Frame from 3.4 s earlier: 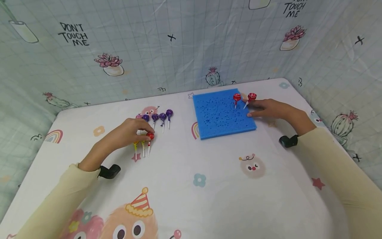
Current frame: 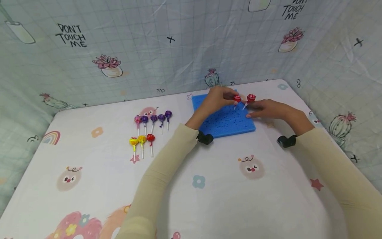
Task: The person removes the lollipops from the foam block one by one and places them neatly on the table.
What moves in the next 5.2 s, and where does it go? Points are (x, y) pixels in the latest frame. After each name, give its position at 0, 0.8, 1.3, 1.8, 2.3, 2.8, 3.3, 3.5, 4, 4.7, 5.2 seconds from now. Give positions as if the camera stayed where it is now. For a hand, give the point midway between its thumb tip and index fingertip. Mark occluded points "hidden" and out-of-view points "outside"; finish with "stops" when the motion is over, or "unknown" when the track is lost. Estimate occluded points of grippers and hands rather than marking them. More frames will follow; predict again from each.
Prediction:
red lollipop: (237, 100) (229, 93) (227, 94) (225, 95) (223, 95) (209, 98) (200, 102) (196, 102) (188, 104) (178, 110) (174, 116)
left hand: (237, 98) (230, 89) (228, 90) (227, 90) (223, 92) (211, 95) (202, 99) (197, 99) (189, 102) (180, 109) (174, 114)

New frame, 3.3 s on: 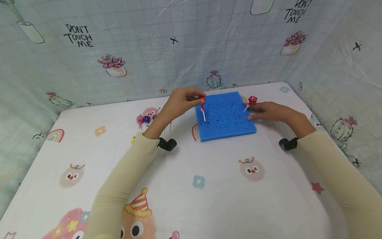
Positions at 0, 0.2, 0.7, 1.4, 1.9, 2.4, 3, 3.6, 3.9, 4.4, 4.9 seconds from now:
red lollipop: (202, 102) (198, 103) (190, 105) (180, 110) (175, 116) (168, 120) (164, 126) (158, 128) (160, 132) (162, 135) (161, 137)
left hand: (204, 99) (199, 100) (191, 102) (182, 109) (176, 114) (170, 119) (163, 124) (160, 126) (160, 129) (162, 133) (161, 134)

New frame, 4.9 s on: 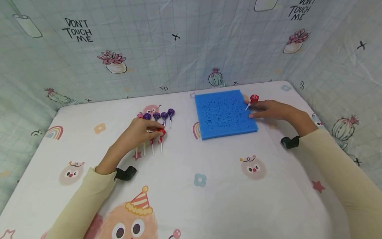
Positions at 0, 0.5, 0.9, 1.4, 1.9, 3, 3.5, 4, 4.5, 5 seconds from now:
red lollipop: (254, 100) (254, 100) (254, 100) (254, 100) (254, 100) (255, 99) (255, 100) (255, 101) (254, 101) (249, 91)
left hand: (162, 132) (162, 133) (162, 132) (174, 121) (216, 111) (255, 98) (255, 99) (254, 100) (253, 99) (252, 90)

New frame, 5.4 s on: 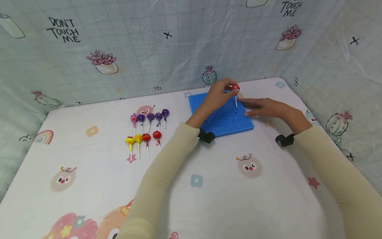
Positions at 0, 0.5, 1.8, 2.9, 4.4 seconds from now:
red lollipop: (236, 90) (223, 89) (182, 100) (162, 111) (164, 130)
left hand: (237, 86) (225, 88) (184, 100) (162, 110) (162, 129)

